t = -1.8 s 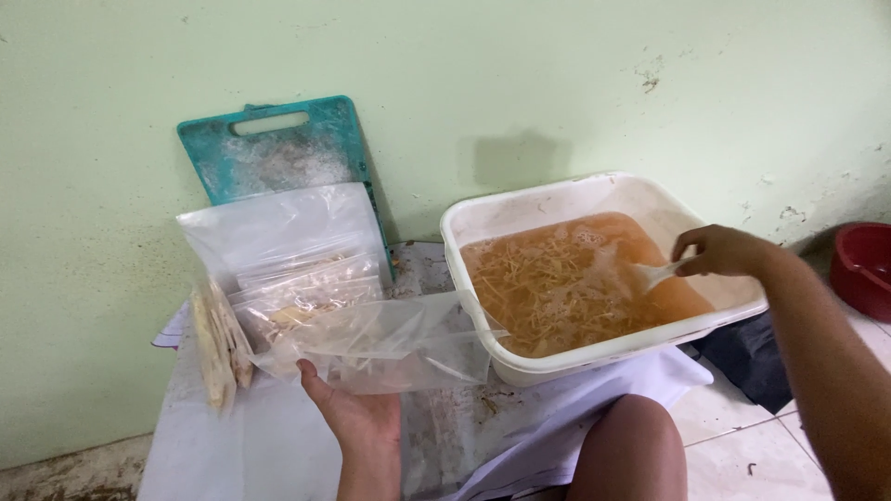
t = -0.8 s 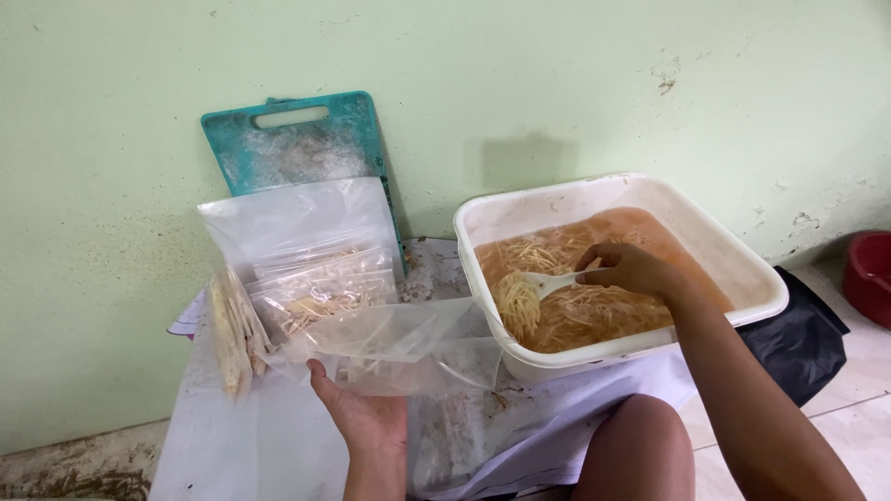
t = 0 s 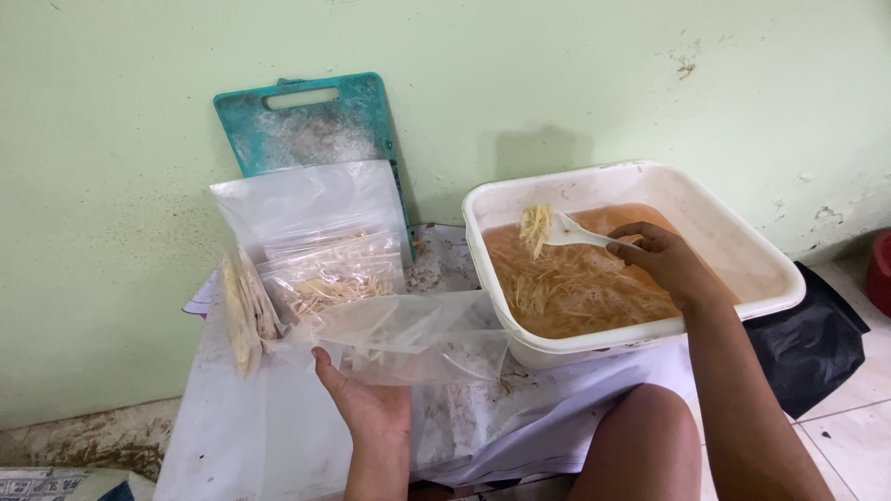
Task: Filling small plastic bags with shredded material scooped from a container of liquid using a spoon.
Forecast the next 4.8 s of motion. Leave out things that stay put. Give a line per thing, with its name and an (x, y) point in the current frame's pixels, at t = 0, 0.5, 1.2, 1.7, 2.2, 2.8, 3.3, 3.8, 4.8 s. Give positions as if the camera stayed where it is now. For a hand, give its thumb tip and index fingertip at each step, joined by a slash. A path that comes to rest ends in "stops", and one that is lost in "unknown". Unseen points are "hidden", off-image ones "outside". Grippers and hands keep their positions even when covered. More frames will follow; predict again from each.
white plastic spoon: (576, 234) (563, 265) (567, 249) (569, 249) (570, 249) (565, 259) (564, 261) (579, 216) (437, 314)
clear plastic bag: (398, 340) (387, 343) (391, 352) (397, 353) (397, 354) (399, 356) (404, 355) (408, 331) (410, 317)
left hand: (317, 354)/(355, 324) (298, 369)/(337, 332) (301, 375)/(336, 339) (307, 375)/(347, 339) (310, 375)/(351, 344) (308, 376)/(349, 344) (319, 375)/(356, 342) (339, 356)/(381, 333) (327, 347)/(374, 339)
right hand: (614, 249)/(612, 241) (601, 275)/(596, 262) (607, 264)/(605, 248) (609, 264)/(607, 248) (611, 265)/(610, 247) (605, 272)/(603, 258) (604, 273)/(601, 259) (618, 242)/(617, 222) (509, 316)/(489, 297)

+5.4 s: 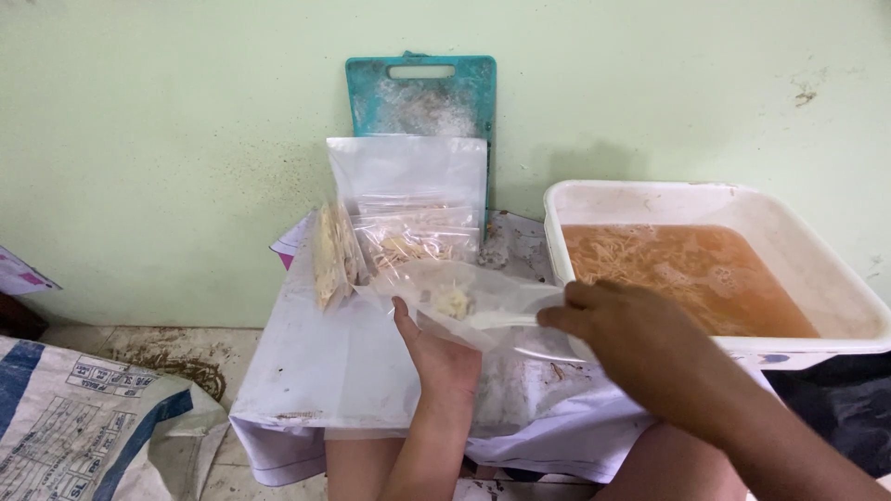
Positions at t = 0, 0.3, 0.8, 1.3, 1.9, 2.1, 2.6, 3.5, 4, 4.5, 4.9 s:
white plastic spoon: (498, 319) (479, 313) (486, 305) (533, 281) (538, 334) (538, 304) (534, 348) (740, 260) (802, 287) (715, 261) (624, 241)
clear plastic bag: (473, 306) (482, 313) (500, 310) (564, 299) (547, 317) (545, 317) (544, 321) (480, 317) (478, 321) (477, 318) (483, 310)
left hand: (397, 303)/(439, 277) (401, 310)/(442, 287) (403, 295)/(450, 287) (482, 310)/(463, 278) (463, 321)/(454, 292) (462, 324)/(456, 294) (462, 324)/(462, 298) (395, 299)/(417, 289) (395, 310)/(428, 304) stops
right hand: (591, 337)/(547, 321) (546, 345)/(515, 325) (564, 316)/(545, 319) (621, 284)/(598, 281) (609, 332)/(594, 323) (607, 317)/(599, 302) (602, 342)/(591, 340) (799, 287)/(809, 274) (838, 283)/(849, 288) (741, 265)/(743, 263) (654, 247)/(650, 240)

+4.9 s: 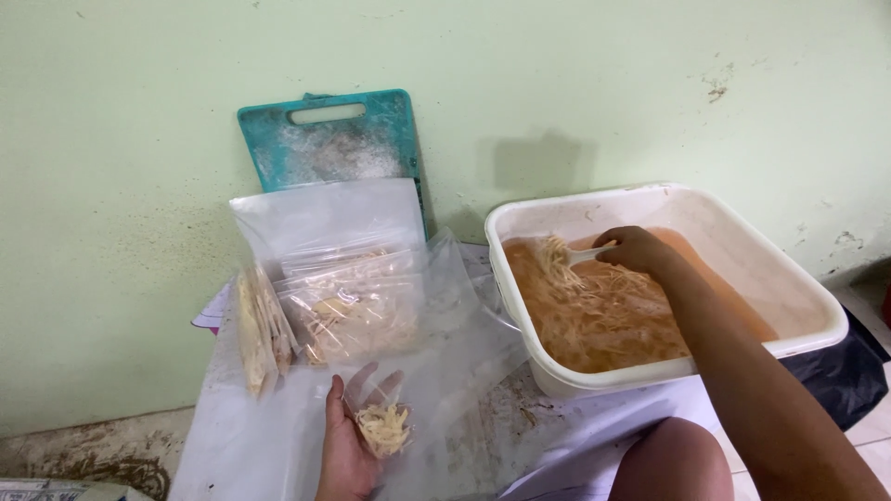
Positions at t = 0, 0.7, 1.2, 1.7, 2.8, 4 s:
white plastic spoon: (574, 256) (577, 241) (578, 271) (563, 315) (570, 317) (655, 306)
right hand: (604, 260)/(599, 252) (620, 261)/(615, 244) (621, 291)/(621, 275) (609, 315)/(598, 306) (617, 317)/(608, 310) (692, 304)/(685, 295)

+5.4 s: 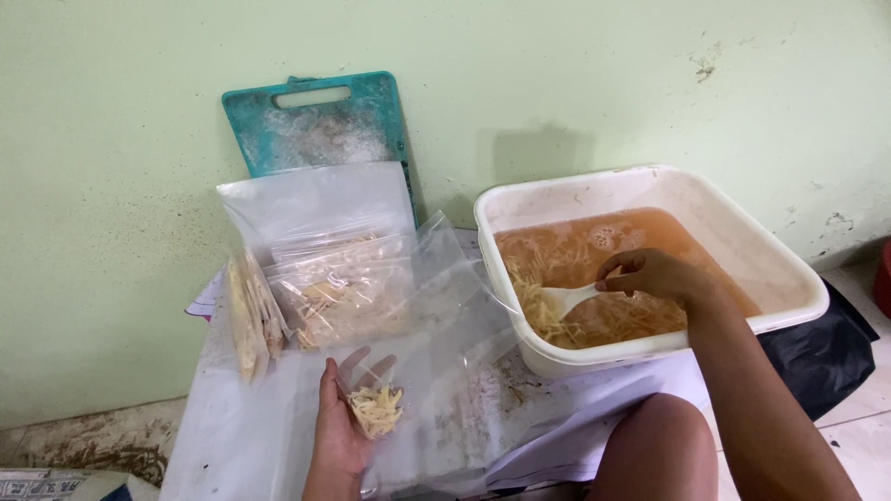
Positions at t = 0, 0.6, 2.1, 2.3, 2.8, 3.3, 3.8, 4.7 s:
white plastic spoon: (571, 296) (571, 308) (563, 277) (562, 281) (564, 278) (598, 241) (478, 302) (389, 357)
right hand: (606, 287)/(599, 285) (605, 300)/(600, 294) (598, 297)/(608, 277) (601, 306)/(600, 284) (613, 304)/(615, 283) (658, 271)/(656, 249) (547, 305)/(538, 285) (440, 336)/(429, 326)

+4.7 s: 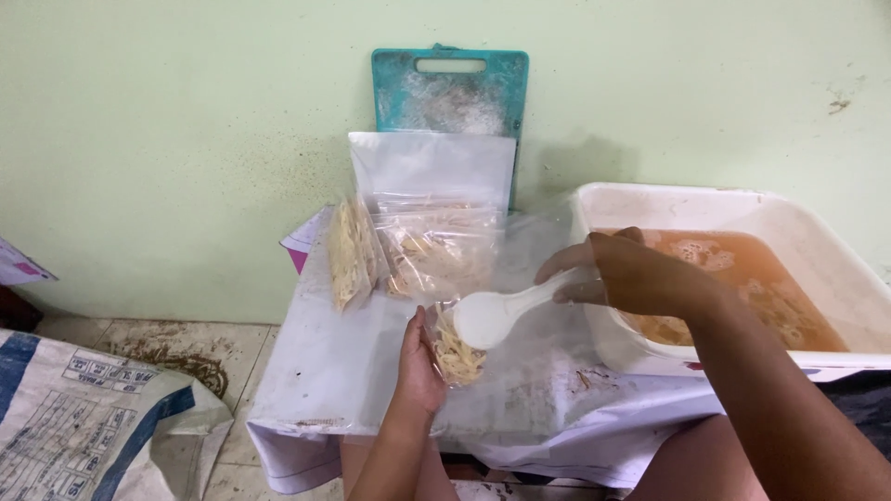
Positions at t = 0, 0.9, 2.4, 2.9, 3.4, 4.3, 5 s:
white plastic spoon: (508, 309) (800, 271) (663, 238) (653, 254) (640, 265) (656, 238) (658, 240)
right hand: (563, 299)/(550, 290) (833, 280)/(818, 274) (696, 254)/(695, 246) (690, 269)/(688, 260) (678, 273)/(673, 266) (705, 247)/(698, 254) (694, 254)/(695, 250)

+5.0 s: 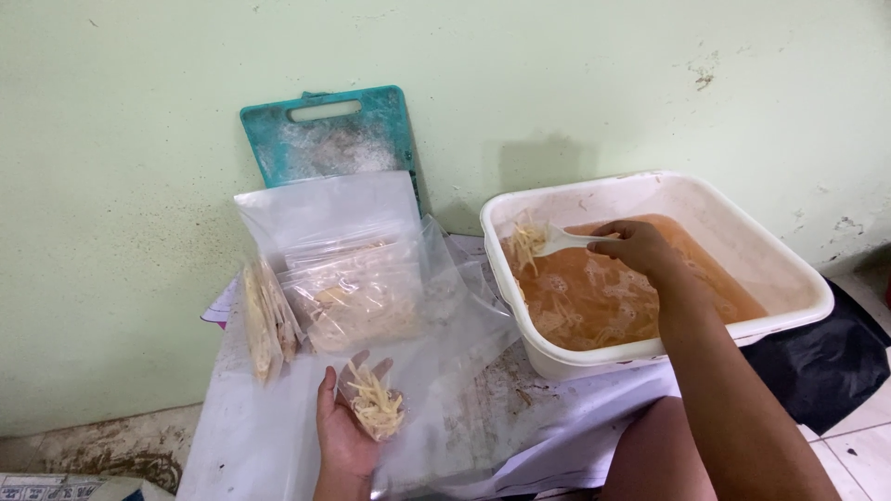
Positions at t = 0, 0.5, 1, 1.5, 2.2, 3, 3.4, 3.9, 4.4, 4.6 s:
white plastic spoon: (560, 241) (543, 238) (531, 242) (545, 239) (571, 204) (361, 320) (347, 318) (340, 345) (360, 366) (364, 359)
clear plastic bag: (427, 349) (428, 348) (430, 349) (429, 352) (433, 351) (404, 358) (402, 360) (411, 362) stops
left hand: (330, 373)/(364, 353) (331, 372)/(365, 353) (331, 374)/(365, 355) (329, 376)/(364, 356) (327, 378)/(362, 358) (316, 377)/(356, 359) (306, 381)/(349, 356) (315, 377)/(361, 353) stops
right hand: (594, 249)/(596, 243) (566, 247)/(574, 230) (544, 256)/(560, 235) (565, 245)/(583, 241) (617, 217)/(629, 213) (396, 314)/(394, 296) (382, 301)/(387, 286) (381, 335)/(377, 316) (393, 354)/(397, 340) (406, 346)/(406, 328)

